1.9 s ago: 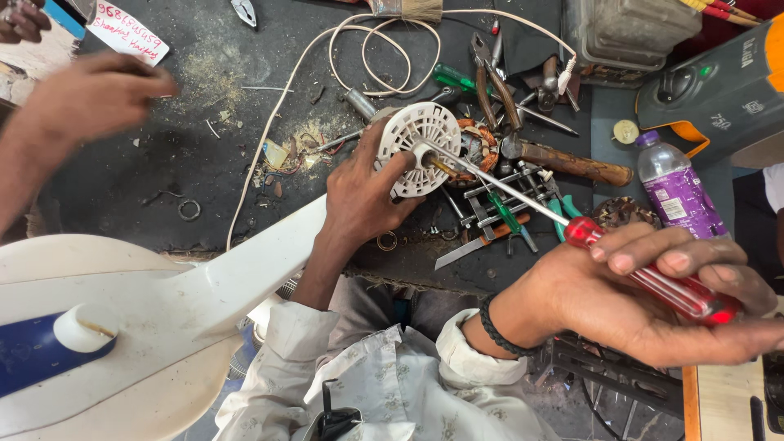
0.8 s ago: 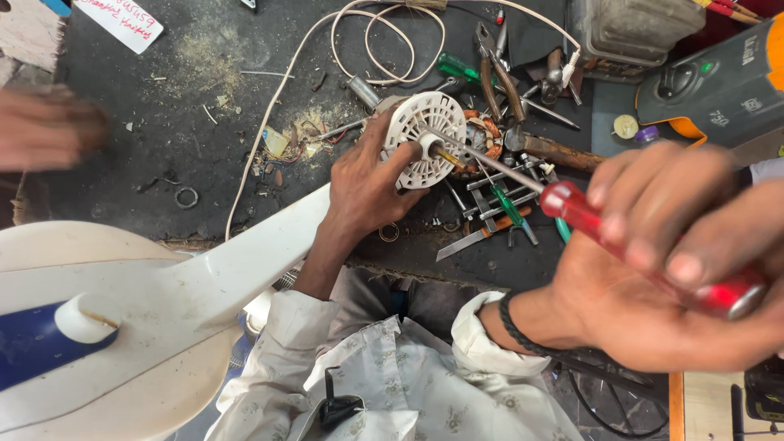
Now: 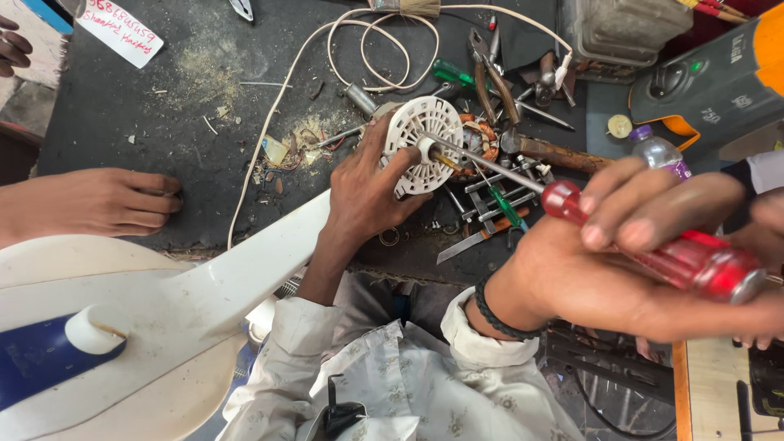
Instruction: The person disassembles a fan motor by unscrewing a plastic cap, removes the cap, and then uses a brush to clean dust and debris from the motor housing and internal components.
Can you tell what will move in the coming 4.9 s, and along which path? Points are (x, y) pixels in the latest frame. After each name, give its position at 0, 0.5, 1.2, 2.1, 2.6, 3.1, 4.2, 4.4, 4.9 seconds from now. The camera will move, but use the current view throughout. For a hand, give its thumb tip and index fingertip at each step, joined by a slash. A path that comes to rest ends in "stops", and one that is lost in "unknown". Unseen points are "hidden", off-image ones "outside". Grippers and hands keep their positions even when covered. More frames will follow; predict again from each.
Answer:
red-handled screwdriver: (570, 203) (590, 197) (587, 197) (617, 178) (604, 193) (631, 180) (570, 195) (570, 198) (565, 192)
round white slotted plastic motor cap: (423, 145) (424, 145) (428, 146) (431, 145) (431, 146) (433, 145) (442, 150) stops
white table fan body with motor: (230, 282) (230, 282) (229, 284) (229, 284) (229, 284) (230, 283) (251, 273) (254, 273) (260, 271)
left hand: (428, 194)/(417, 156) (428, 197)/(412, 164) (429, 199)/(406, 165) (431, 200)/(401, 169) (431, 201)/(401, 168) (430, 201)/(403, 167) (440, 209)/(403, 164) (439, 208)/(403, 167) (436, 210)/(403, 151)
right hand: outside/(723, 219) outside/(743, 217) outside/(780, 211) outside outside/(782, 190) outside/(764, 212) (569, 225)/(571, 214) (564, 226)/(578, 213) (455, 188)/(498, 149)

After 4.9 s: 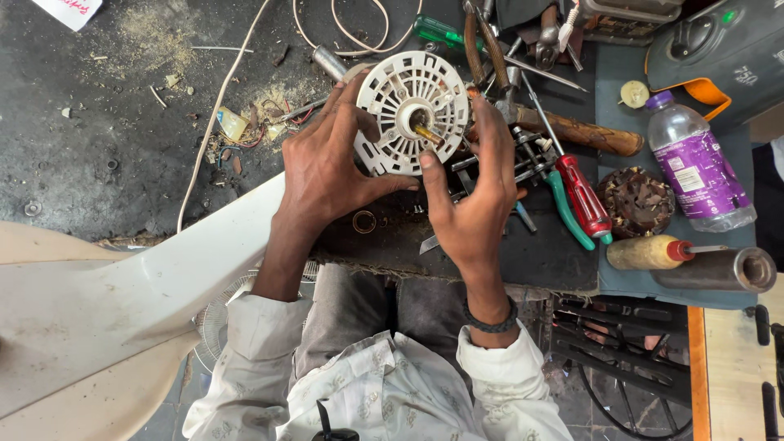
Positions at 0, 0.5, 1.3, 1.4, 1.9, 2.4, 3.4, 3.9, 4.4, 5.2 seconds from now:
round white slotted plastic motor cap: (413, 113) (413, 113) (443, 128) (442, 126) (506, 146) (559, 144) (425, 189) (552, 129) (415, 77) (340, 74)
white table fan body with motor: (190, 263) (187, 262) (192, 252) (195, 252) (193, 250) (195, 249) (199, 250) (196, 247) (189, 259) (188, 258)
left hand: (409, 183)/(365, 111) (414, 193)/(354, 75) (371, 137)/(364, 77) (371, 138)/(366, 77) (390, 148)/(367, 75) (389, 149)/(365, 73) (386, 140)/(357, 74) (388, 145)/(362, 76) (342, 123)/(336, 78) (297, 95)/(299, 103)
right hand: (428, 155)/(480, 103) (460, 130)/(453, 109) (497, 146)/(487, 120) (497, 145)/(487, 121) (542, 178)/(540, 157) (595, 184)/(595, 159) (447, 231)/(453, 223) (551, 188)/(574, 170) (425, 129)/(442, 113) (386, 136)/(410, 107)

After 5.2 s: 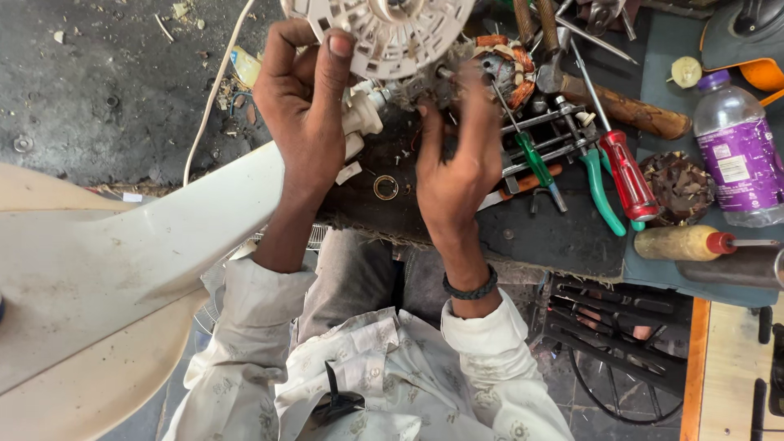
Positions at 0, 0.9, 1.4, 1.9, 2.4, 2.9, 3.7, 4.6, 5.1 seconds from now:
round white slotted plastic motor cap: (392, 22) (221, 289) (218, 299) (217, 302) (221, 289) (247, 280) stops
white table fan body with motor: (190, 223) (173, 229) (165, 236) (173, 234) (168, 239) (189, 229) (238, 193) (219, 197) (203, 201)
left hand: (335, 43)/(334, 54) (263, 317)/(245, 317) (232, 288)/(234, 284) (223, 294)/(230, 288) (236, 303)/(234, 298) (289, 293)/(282, 277) (408, 102)/(385, 64) stops
right hand: (426, 106)/(462, 75) (396, 108)/(416, 73) (402, 106)/(412, 80) (402, 105)/(410, 81) (407, 105)/(412, 81) (414, 113)/(415, 86) (502, 148)/(508, 136) (561, 124)/(579, 109) (486, 93)/(503, 110)

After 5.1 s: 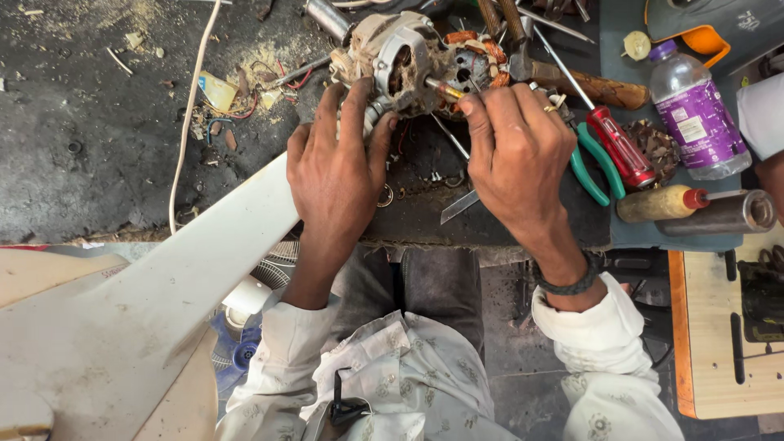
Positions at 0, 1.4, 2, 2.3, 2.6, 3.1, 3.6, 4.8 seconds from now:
white table fan body with motor: (196, 257) (187, 266) (188, 264) (187, 267) (180, 256) (194, 258) (191, 252) (202, 260)
left hand: (389, 120)/(357, 80) (391, 122)/(357, 83) (395, 121)/(356, 80) (395, 121)/(358, 81) (395, 122)/(358, 76) (397, 122)/(365, 75) (401, 128)/(368, 82) (402, 129)/(370, 85)
right hand: (464, 98)/(483, 112) (446, 103)/(446, 87) (449, 108)/(458, 96) (429, 87)/(430, 73) (445, 102)/(453, 89) (440, 89)/(441, 73) (463, 115)/(471, 107) (473, 125)/(479, 113)

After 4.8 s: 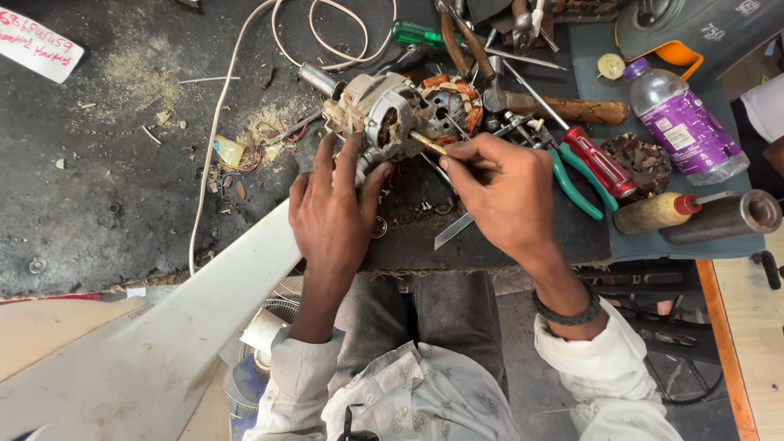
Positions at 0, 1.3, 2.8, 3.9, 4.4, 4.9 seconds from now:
white table fan body with motor: (214, 300) (215, 292) (219, 282) (217, 288) (211, 278) (215, 279)
right hand: (445, 158)/(450, 148) (466, 182)/(467, 178) (604, 151)/(606, 158) (420, 146)/(427, 123) (448, 160)/(458, 146) (446, 151)/(450, 133)

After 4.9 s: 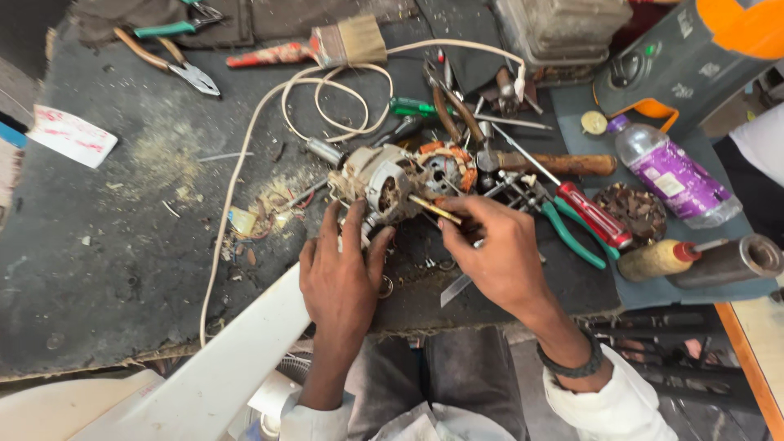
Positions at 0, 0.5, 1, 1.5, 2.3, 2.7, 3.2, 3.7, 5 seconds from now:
right hand: (444, 221)/(447, 205) (457, 234)/(459, 235) (539, 232)/(538, 231) (452, 231)/(462, 188) (453, 231)/(449, 220) (423, 218)/(422, 203) (434, 227)/(432, 221) (458, 245)/(457, 238) (456, 242)/(456, 236)

